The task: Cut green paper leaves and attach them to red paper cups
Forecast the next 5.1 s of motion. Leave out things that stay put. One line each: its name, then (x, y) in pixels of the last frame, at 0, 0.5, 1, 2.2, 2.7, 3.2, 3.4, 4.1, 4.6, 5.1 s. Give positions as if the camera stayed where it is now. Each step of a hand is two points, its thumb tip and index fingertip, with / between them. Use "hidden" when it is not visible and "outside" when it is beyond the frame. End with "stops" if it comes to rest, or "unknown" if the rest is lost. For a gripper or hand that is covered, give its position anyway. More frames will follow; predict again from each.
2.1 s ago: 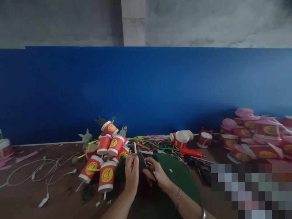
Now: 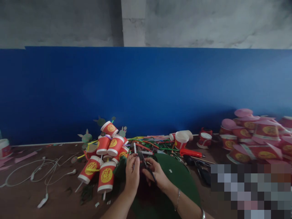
black-handled scissors: (147, 167) (147, 167) (147, 167) (147, 167) (147, 167) (156, 159) (157, 158) stops
small green paper piece: (141, 161) (141, 161) (140, 161) (140, 162) (140, 162) (142, 162) (147, 168) (139, 159) hidden hidden
left hand: (137, 158)/(140, 157) (137, 158)/(140, 157) (136, 158)/(139, 158) (136, 158)/(138, 158) (136, 157)/(137, 157) (142, 162)/(145, 166) (148, 173)/(151, 175) (132, 164)/(135, 160) (139, 167)/(144, 166) (137, 165)/(140, 164)
right hand: (140, 171)/(142, 163) (140, 171)/(143, 163) (141, 171)/(143, 163) (141, 171)/(142, 163) (141, 171)/(142, 164) (149, 158)/(151, 156) (151, 156)/(154, 156) (156, 154)/(159, 155) (155, 154)/(156, 155) (154, 154)/(156, 156)

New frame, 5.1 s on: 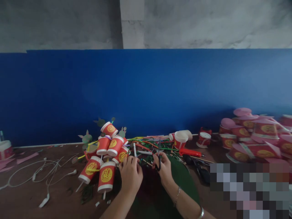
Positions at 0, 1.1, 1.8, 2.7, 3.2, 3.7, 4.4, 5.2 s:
black-handled scissors: (159, 157) (157, 158) (157, 157) (159, 159) (146, 170) (146, 166) (146, 165) (151, 160)
larger green paper piece: (118, 172) (132, 166) (140, 162) (141, 152) (137, 150) (142, 153) (143, 153) (142, 158)
left hand: (136, 165)/(140, 164) (137, 173)/(141, 164) (139, 174)/(146, 169) (137, 157)/(137, 162) (134, 157)/(134, 164) (138, 158)/(137, 165) (140, 158)/(138, 165) (142, 161)/(140, 167)
right hand: (153, 154)/(155, 156) (151, 156)/(153, 157) (152, 156)/(151, 156) (151, 156)/(153, 154) (141, 176)/(140, 174) (139, 173)/(141, 173) (140, 172)/(143, 172) (145, 162)/(146, 164)

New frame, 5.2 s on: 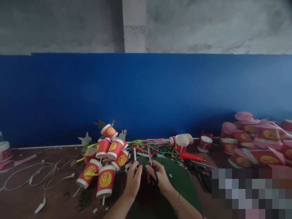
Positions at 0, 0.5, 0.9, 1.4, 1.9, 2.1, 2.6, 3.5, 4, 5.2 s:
black-handled scissors: (151, 164) (148, 168) (146, 172) stops
left hand: (142, 165)/(139, 171) (139, 162)/(139, 165) (139, 162)/(140, 166) (139, 162)/(139, 168) (140, 162)/(141, 166) (140, 162)/(140, 167) (140, 162)/(141, 167) (139, 161)/(139, 168) (139, 161)/(139, 168) (141, 162)/(143, 165)
right hand: (145, 166)/(146, 168) (141, 173)/(143, 173) (139, 179)/(141, 178) (139, 177)/(143, 178) stops

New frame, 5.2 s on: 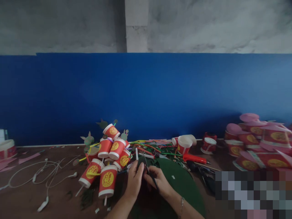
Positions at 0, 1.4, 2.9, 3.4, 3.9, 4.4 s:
left hand: (144, 163)/(145, 166) (141, 161)/(141, 168) (145, 161)/(145, 159) (144, 160)/(144, 160) (141, 158)/(142, 163) (144, 160)/(142, 167)
right hand: (142, 177)/(146, 178) (142, 175)/(146, 177) (143, 173)/(147, 175) stops

